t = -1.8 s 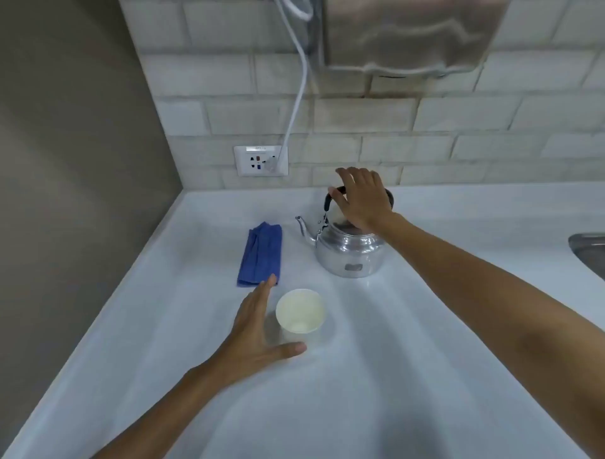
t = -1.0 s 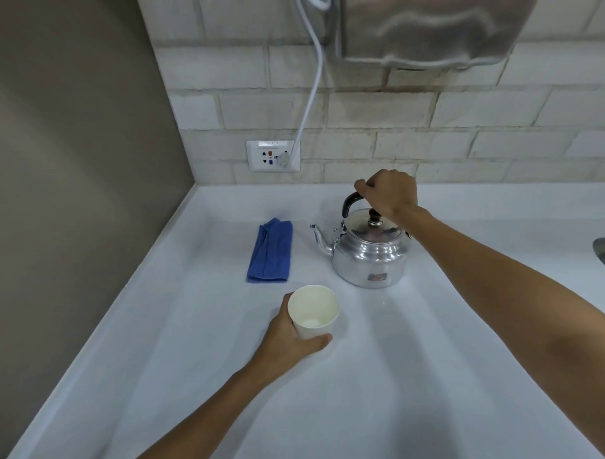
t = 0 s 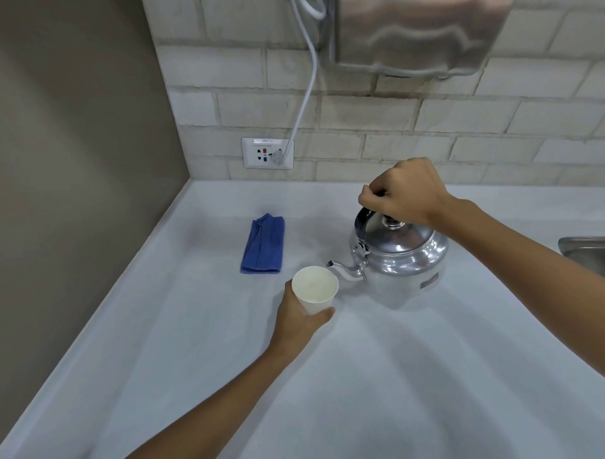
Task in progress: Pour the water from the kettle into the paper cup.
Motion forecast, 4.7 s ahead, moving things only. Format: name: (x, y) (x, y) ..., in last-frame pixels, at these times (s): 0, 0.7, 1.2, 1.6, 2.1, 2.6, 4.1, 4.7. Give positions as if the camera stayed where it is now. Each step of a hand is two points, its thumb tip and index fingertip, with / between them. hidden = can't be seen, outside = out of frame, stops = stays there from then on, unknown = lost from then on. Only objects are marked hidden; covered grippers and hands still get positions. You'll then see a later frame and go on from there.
silver kettle with black handle: (401, 258) (398, 246) (401, 240) (405, 239) (409, 235) (412, 234) (416, 231) (405, 256)
right hand: (373, 187)/(397, 194) (355, 184)/(383, 191) (357, 183)/(383, 189) (360, 182)/(385, 188) (362, 181)/(388, 186) (363, 179)/(390, 186) (365, 176)/(393, 181) (380, 177)/(411, 190)

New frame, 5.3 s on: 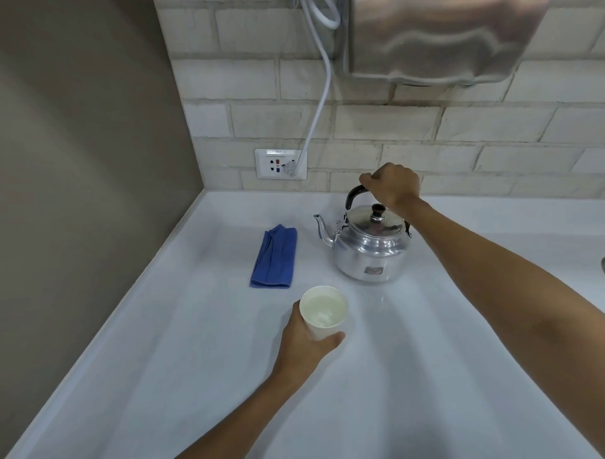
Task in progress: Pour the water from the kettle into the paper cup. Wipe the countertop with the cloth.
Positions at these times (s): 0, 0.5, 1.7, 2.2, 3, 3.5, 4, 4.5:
folded blue cloth: (275, 257) (275, 257) (279, 258) (289, 268) (267, 328) (236, 359) (259, 416) (312, 448)
left hand: (345, 335)/(318, 302) (344, 336)/(318, 302) (288, 244)/(283, 227) (298, 260)/(299, 244) (275, 322)/(276, 296) (248, 348)/(248, 325) (277, 416)/(277, 387) (308, 391)/(312, 354)
right hand: (369, 178)/(383, 190) (362, 185)/(375, 195) (355, 327)/(372, 300) (356, 326)/(372, 300) (356, 328)/(372, 302) (357, 329)/(373, 302) (357, 328)/(373, 301) (373, 332)/(382, 307)

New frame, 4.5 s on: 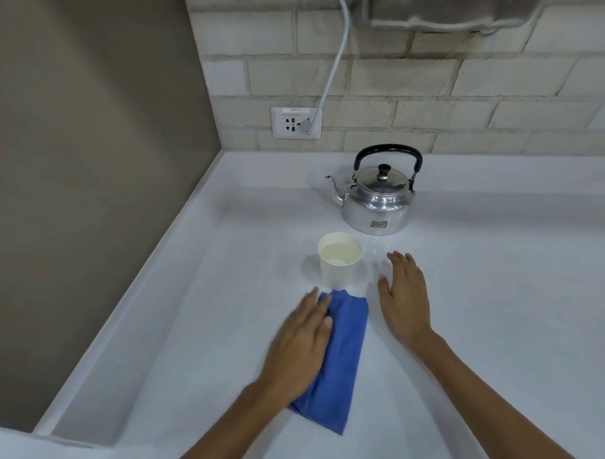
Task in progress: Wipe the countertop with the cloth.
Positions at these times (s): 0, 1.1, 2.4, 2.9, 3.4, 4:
folded blue cloth: (331, 360) (391, 299) (400, 280) (392, 315) (376, 335) (306, 351)
left hand: (327, 315)/(330, 287) (293, 297)/(285, 267) (291, 295)/(283, 265) (294, 294)/(285, 267) (365, 323)/(370, 318) (315, 340)/(310, 334)
right hand: (384, 274)/(393, 253) (377, 289)/(377, 262) (382, 273)/(366, 261) (385, 316)/(385, 288) (410, 263)/(413, 245) (405, 264)/(412, 246)

